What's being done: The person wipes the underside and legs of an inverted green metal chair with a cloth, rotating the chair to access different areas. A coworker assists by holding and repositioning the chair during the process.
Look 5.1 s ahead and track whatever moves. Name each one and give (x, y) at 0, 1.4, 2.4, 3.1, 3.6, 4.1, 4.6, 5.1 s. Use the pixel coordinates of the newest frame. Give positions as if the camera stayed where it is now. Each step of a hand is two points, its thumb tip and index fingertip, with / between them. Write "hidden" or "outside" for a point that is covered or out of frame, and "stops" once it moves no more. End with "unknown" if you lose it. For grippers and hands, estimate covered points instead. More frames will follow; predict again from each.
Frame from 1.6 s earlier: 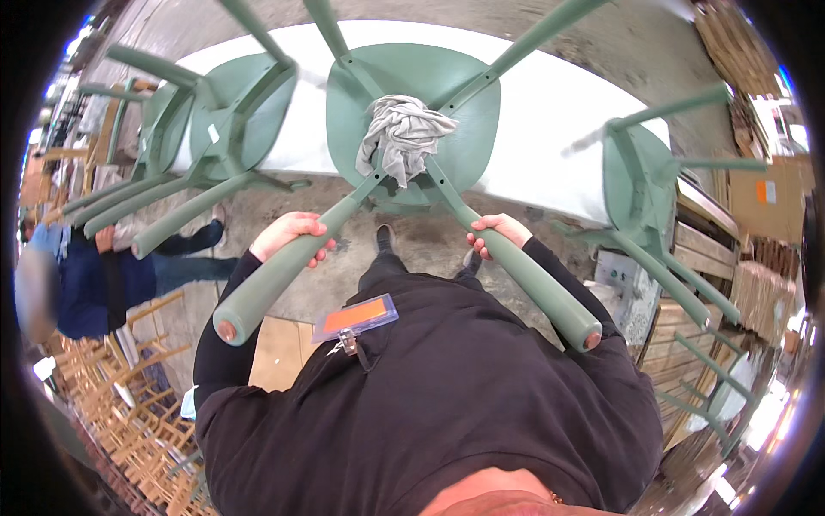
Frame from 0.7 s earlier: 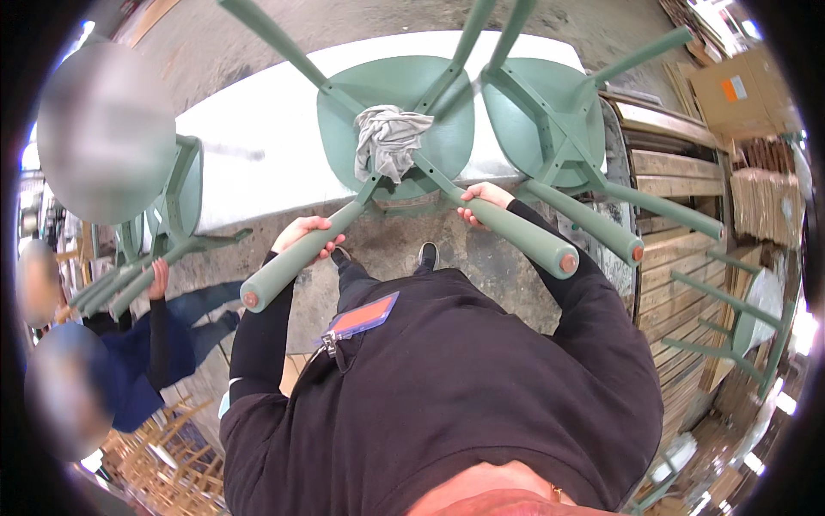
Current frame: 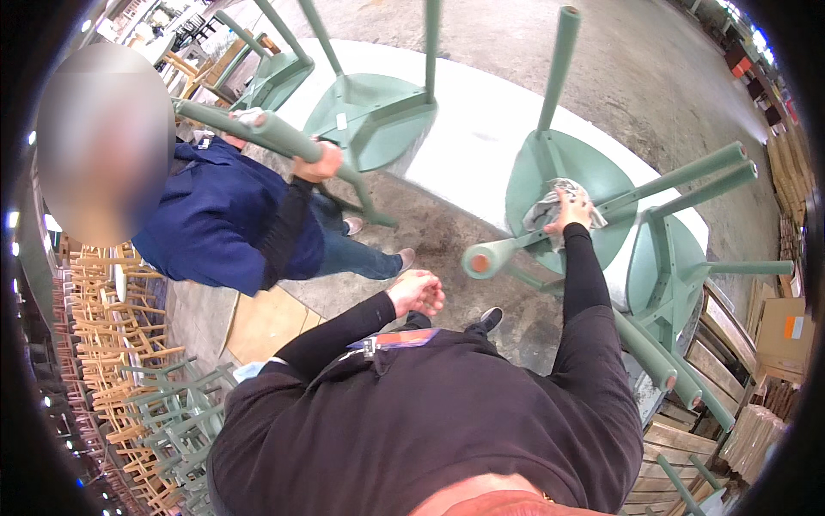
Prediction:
green chair: (369, 123) (369, 123) (349, 117) (326, 113) (325, 116) stops
light grey cloth: (562, 206) (669, 253) (295, 156) (321, 158) (323, 158) (323, 162) stops
left hand: (436, 278)/(439, 284) (277, 184)/(273, 177) (214, 122)/(255, 100) (260, 151)/(259, 129) (262, 152)/(256, 134) (252, 146)/(251, 126) (250, 149)/(249, 123) (254, 150)/(260, 128)
right hand: (549, 232)/(557, 188) (698, 264)/(691, 219) (290, 162)/(290, 131) (311, 165)/(319, 142) stops

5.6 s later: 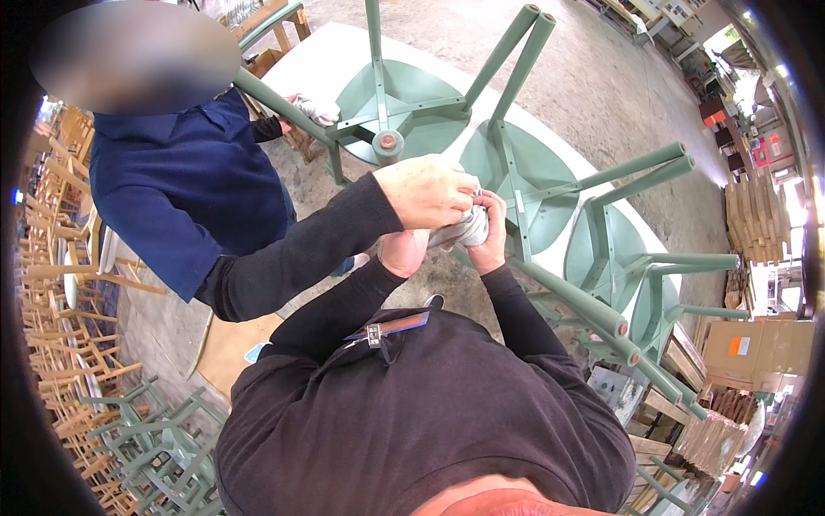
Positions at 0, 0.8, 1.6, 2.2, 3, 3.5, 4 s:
green chair: (518, 191) (531, 194) (533, 194) (537, 200) (543, 198) (503, 162) (507, 172)
light grey cloth: (467, 227) (467, 221) (463, 219) (468, 226) (451, 212) (533, 194) (471, 233)
left hand: (413, 217)/(427, 191) (454, 232)/(465, 217) (447, 221)/(440, 187) (452, 236)/(459, 225) (424, 217)/(429, 182) (464, 225)/(458, 192) (462, 227)/(465, 196)
right hand: (453, 222)/(474, 199) (455, 224)/(473, 203) (446, 227)/(469, 201) (446, 231)/(467, 203) (433, 210)/(430, 184) (589, 172)/(571, 153) (460, 213)/(465, 187)

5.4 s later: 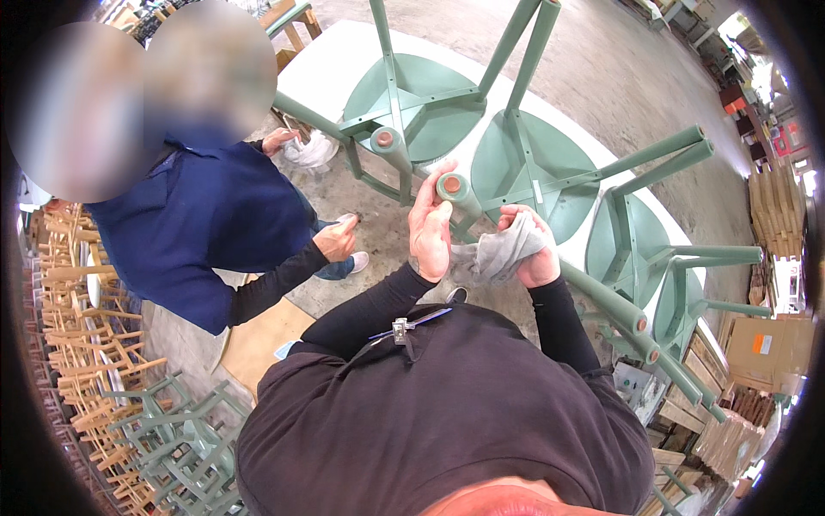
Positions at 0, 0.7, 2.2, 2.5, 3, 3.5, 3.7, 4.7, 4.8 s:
green chair: (534, 178) (537, 185) (548, 198) stops
light grey cloth: (505, 250) (516, 258) (638, 351) (642, 330) (630, 340) (604, 306) (598, 314) (633, 345) (618, 346)
left hand: (441, 199)/(446, 162) (430, 195)/(435, 165) (635, 340)/(650, 327) (650, 319)/(649, 311) (637, 333)/(646, 315) (588, 258)/(615, 254) (594, 265)/(635, 268) (635, 340)/(652, 312) (628, 337)/(645, 309)
right hand: (524, 221)/(506, 209) (535, 226)/(518, 218) (629, 386)/(653, 377) (638, 375)/(658, 364) (633, 356)/(657, 341) (629, 353)/(649, 340) (629, 357)/(651, 343) (635, 360)/(652, 345) (632, 363)/(649, 347)

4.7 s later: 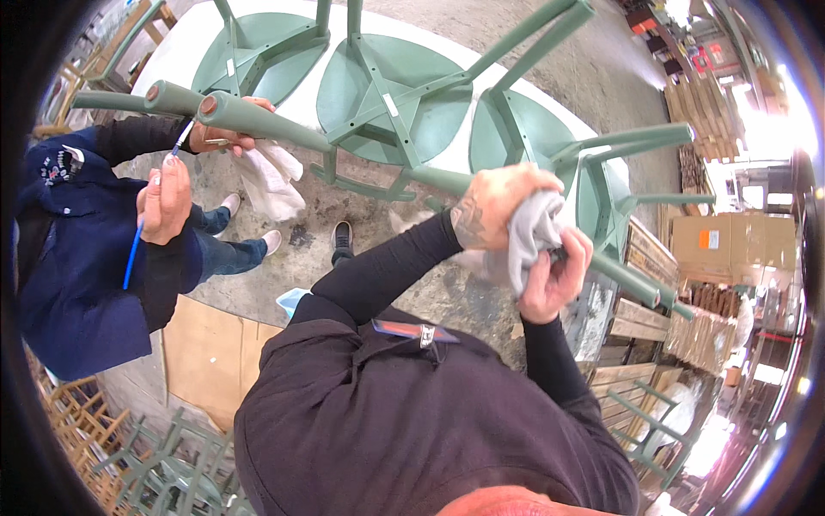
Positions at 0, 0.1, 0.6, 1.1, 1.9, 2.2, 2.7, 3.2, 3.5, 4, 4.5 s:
light grey cloth: (531, 235) (511, 240) (428, 185) (426, 210) (451, 1) outside (558, 15) (506, 36) outside (550, 24) (495, 59)
left hand: (535, 229)/(545, 187) (524, 227)/(532, 184) (443, 197)/(448, 172) (429, 185)/(431, 162) outside outside outside/(562, 1) (531, 27)/(530, 10) outside (572, 5)/outside (508, 44)/(508, 23)
right hand: (540, 254)/(558, 229) (537, 259)/(553, 233) (528, 254)/(541, 235) (522, 253)/(537, 241) (548, 251)/(556, 234) (552, 241)/(557, 230) (548, 228)/(553, 226) stops

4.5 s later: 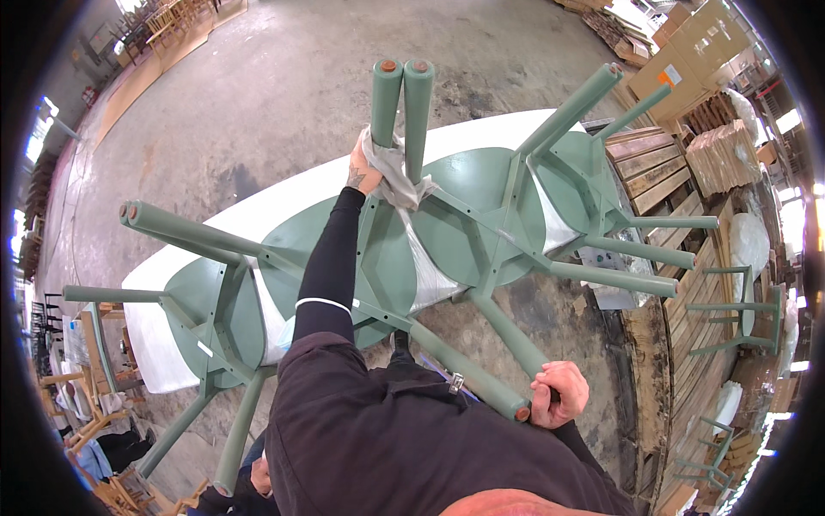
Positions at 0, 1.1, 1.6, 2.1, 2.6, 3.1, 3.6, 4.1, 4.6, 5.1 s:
light grey cloth: (396, 172) (411, 153) (371, 190) (156, 233) (265, 256) (243, 243) (298, 261) (445, 429) (344, 443) (303, 400)
left hand: (395, 144)/(377, 118) (414, 135)/(404, 120) (357, 186)/(347, 177) (141, 201)/(125, 224) (263, 234)/(252, 234) (196, 208)/(193, 221) (287, 256)/(286, 256) (470, 444)/(437, 416) (334, 478)/(301, 469) (326, 474)/(263, 447)
right hand: (539, 382)/(542, 379) (547, 387)/(544, 381) (552, 375)/(547, 372) (544, 371)/(540, 368) (555, 379)/(550, 373) (556, 380)/(549, 374) (552, 362)/(543, 358) (491, 486)/(481, 482) (345, 456)/(324, 424) (306, 412)/(295, 400)

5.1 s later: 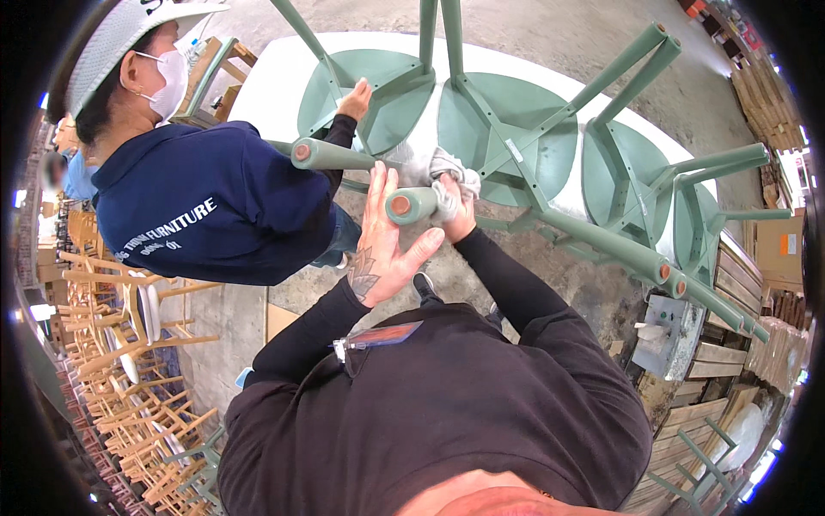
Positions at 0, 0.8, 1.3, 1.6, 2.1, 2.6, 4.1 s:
light grey cloth: (441, 178) (492, 134) (468, 126) (456, 96) (557, 71) (507, 147) (537, 153)
left hand: (434, 240)/(387, 171) (434, 241)/(427, 176) (434, 255)/(429, 209) (437, 243)/(431, 207) (430, 230)/(425, 202) (420, 234)/(417, 204) (419, 233)/(416, 205)
right hand: (432, 191)/(433, 173) (484, 130)/(489, 114) (493, 139)/(482, 123) (468, 91)/(467, 81) (590, 56)/(572, 38) (512, 173)/(504, 140) (540, 159)/(545, 144)

